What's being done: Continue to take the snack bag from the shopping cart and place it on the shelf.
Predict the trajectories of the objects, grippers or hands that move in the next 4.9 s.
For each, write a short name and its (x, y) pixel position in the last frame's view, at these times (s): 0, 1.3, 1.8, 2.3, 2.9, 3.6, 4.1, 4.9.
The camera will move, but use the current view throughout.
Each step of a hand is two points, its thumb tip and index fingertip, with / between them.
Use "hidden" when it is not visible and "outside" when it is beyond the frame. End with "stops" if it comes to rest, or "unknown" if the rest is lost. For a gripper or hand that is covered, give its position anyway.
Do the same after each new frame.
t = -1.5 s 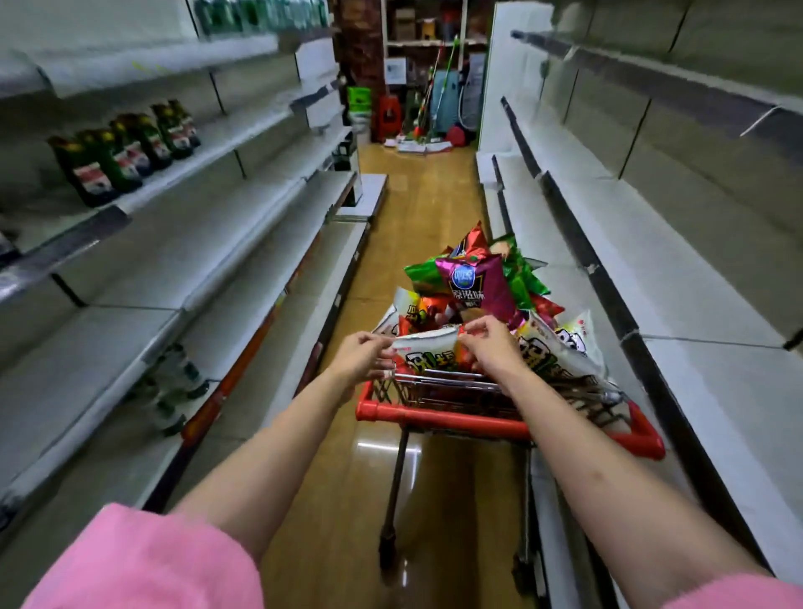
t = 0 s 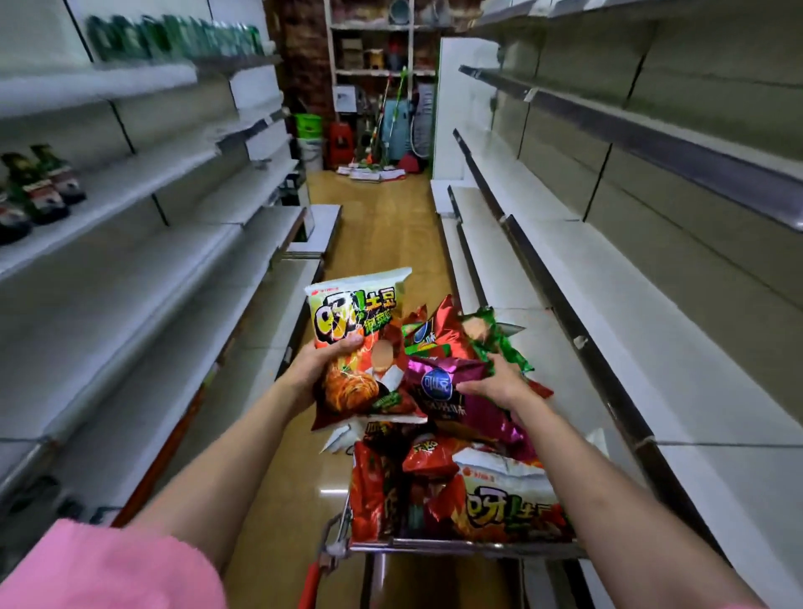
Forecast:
orange and pale green potato snack bag: (361, 349) (455, 325) (700, 464) hidden hidden hidden hidden hidden
magenta chip bag: (454, 396) (580, 324) outside hidden hidden hidden hidden hidden
left hand: (367, 347)/(363, 343) (446, 291)/(470, 331) (736, 459)/(711, 460) unknown
right hand: (454, 387)/(480, 361) (523, 356)/(583, 340) outside unknown

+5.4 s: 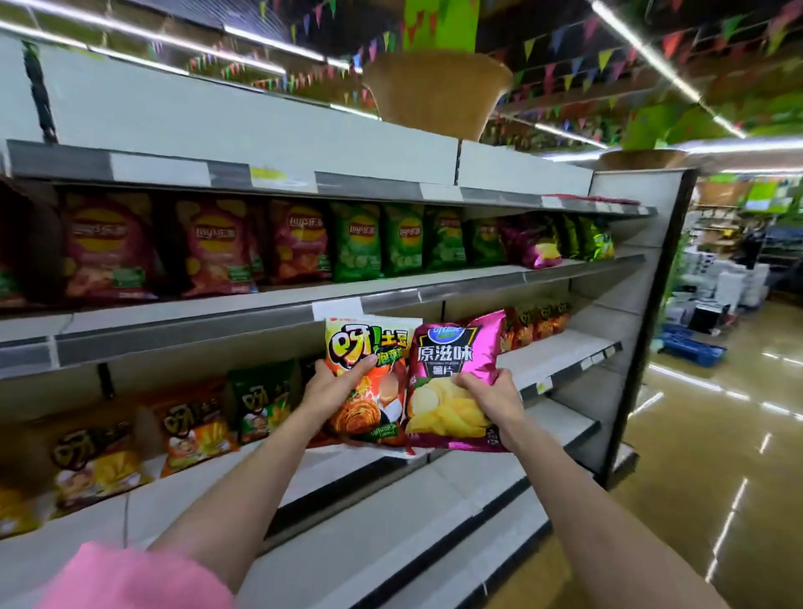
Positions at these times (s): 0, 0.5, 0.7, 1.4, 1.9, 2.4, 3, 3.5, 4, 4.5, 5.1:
orange and pale green potato snack bag: (368, 383) (506, 353) (559, 345) (640, 315) (625, 310) (644, 292) (627, 265) (589, 240) (595, 242) (639, 251) (666, 260)
magenta chip bag: (454, 383) (594, 353) (662, 349) (715, 324) (679, 316) (688, 292) (627, 274) (576, 242) (572, 248) (585, 245) (585, 245)
left hand: (379, 351)/(335, 359) (516, 323)/(460, 334) (572, 320)/(517, 328) (668, 287)/(611, 301) (636, 290)/(598, 297) (653, 276)/(613, 287) (618, 256)/(604, 267) (582, 226)/(560, 239) (582, 232)/(560, 237) (631, 243)/(596, 250) (671, 251)/(628, 255)
right hand: (453, 377)/(482, 373) (591, 344)/(606, 343) (666, 339)/(668, 342) (711, 318)/(721, 323) (677, 311)/(688, 315) (687, 295)/(698, 292) (634, 271)/(635, 272) (581, 234)/(577, 238) (581, 233)/(572, 237) (632, 246)/(610, 247) (656, 259)/(641, 256)

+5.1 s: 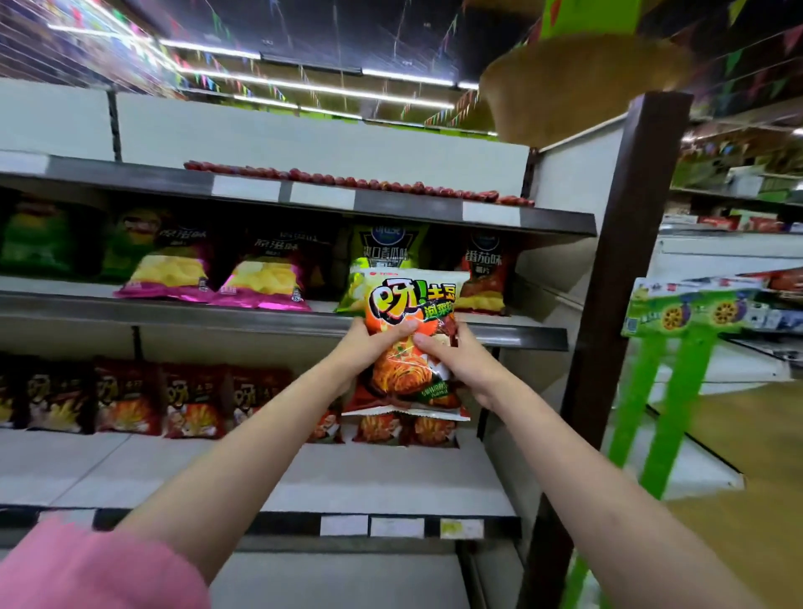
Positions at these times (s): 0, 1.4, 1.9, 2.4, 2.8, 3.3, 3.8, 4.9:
orange and pale green potato snack bag: (409, 343) (302, 435) (307, 428) (299, 422) (300, 424) hidden hidden hidden
left hand: (422, 321)/(389, 315) (313, 437)/(293, 440) (304, 438)/(289, 430) (262, 415)/(252, 418) (147, 405)/(144, 417) outside outside unknown
right hand: (409, 336)/(427, 323) (298, 442)/(323, 438) (311, 441)/(340, 436) (285, 425)/(305, 419) (183, 411)/(204, 402) outside outside outside

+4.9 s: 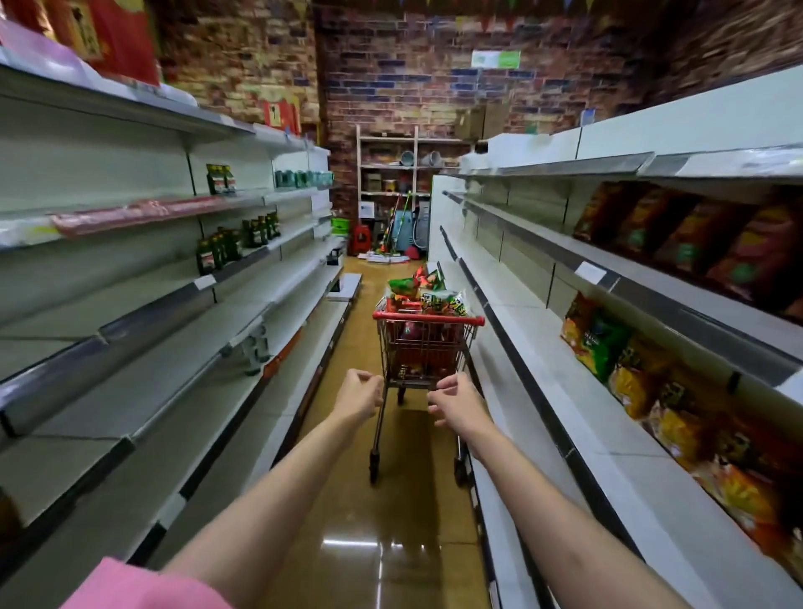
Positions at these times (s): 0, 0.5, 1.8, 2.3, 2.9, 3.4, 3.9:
orange and pale green potato snack bag: (438, 301) (438, 301) (438, 301) (428, 302) (429, 315) (397, 281) (379, 278)
left hand: (377, 373)/(373, 375) (408, 315)/(407, 319) (412, 266)/(412, 268) (416, 278)/(415, 278) (415, 279)/(410, 283) (398, 263)/(396, 264) (386, 258)/(384, 265)
right hand: (430, 389)/(436, 385) (438, 330)/(440, 326) (426, 276)/(428, 274) (433, 281)/(432, 280) (426, 285)/(425, 284) (408, 254)/(411, 246) (419, 274)/(421, 271)

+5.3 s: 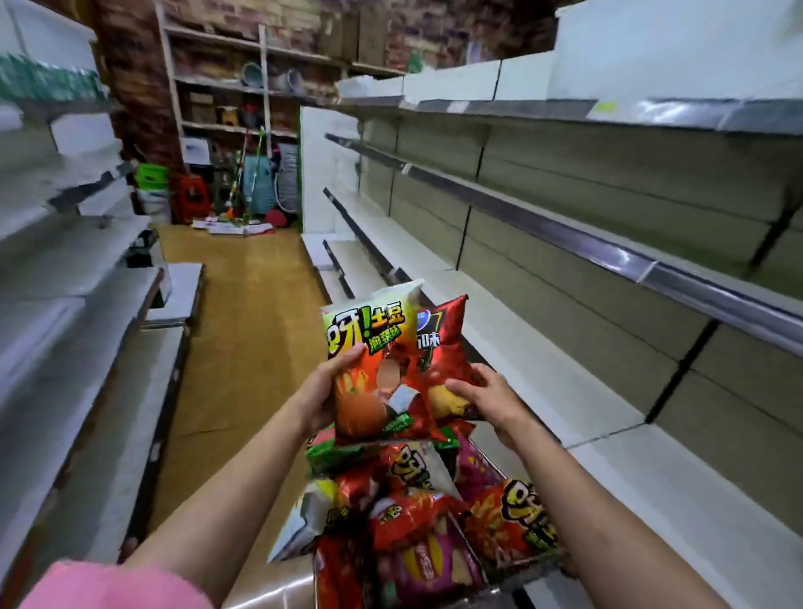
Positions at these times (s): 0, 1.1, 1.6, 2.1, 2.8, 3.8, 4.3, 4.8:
orange and pale green potato snack bag: (376, 367) outside hidden hidden hidden hidden hidden hidden
red tomato chip bag: (443, 360) outside hidden hidden hidden hidden hidden hidden
left hand: (373, 352)/(382, 360) outside unknown
right hand: (442, 387)/(451, 376) outside unknown

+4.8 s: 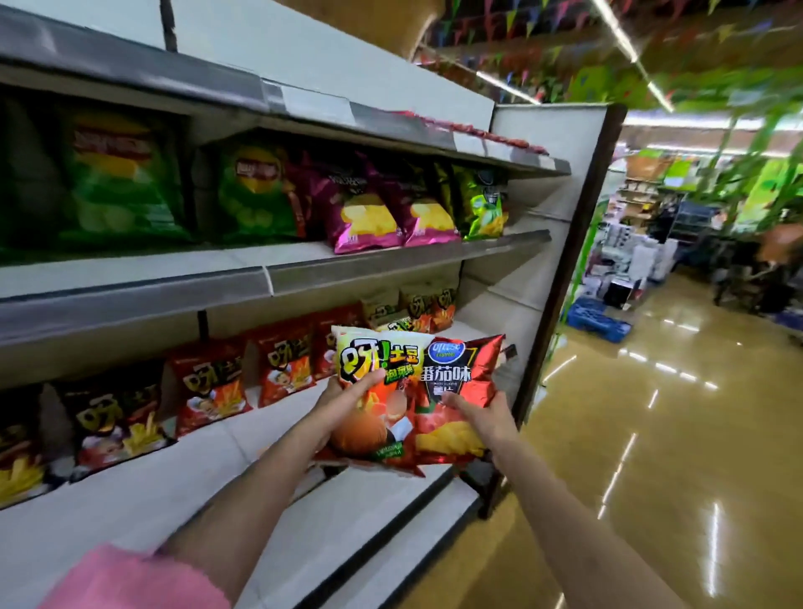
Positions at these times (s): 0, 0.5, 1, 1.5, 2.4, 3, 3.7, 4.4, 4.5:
orange and pale green potato snack bag: (379, 398) (347, 387) (372, 368) (412, 365) (401, 359) (412, 346) stops
red tomato chip bag: (455, 397) (420, 366) (459, 341) (505, 335) (495, 301) (516, 298) (559, 248) (516, 204) (514, 205)
left hand: (384, 369)/(361, 367) (371, 336)/(346, 356) (436, 317)/(406, 337) (481, 316)/(441, 329) (448, 316)/(416, 326) (489, 287)/(456, 307) (552, 235)/(542, 240) (517, 210)/(495, 198) (516, 210)/(493, 198)
right hand: (441, 396)/(465, 394) (409, 362)/(433, 364) (454, 338)/(468, 337) (506, 332)/(513, 334) (497, 301)/(501, 297) (518, 296)/(514, 291) (565, 246)/(566, 242) (525, 200)/(511, 198) (520, 203)/(512, 202)

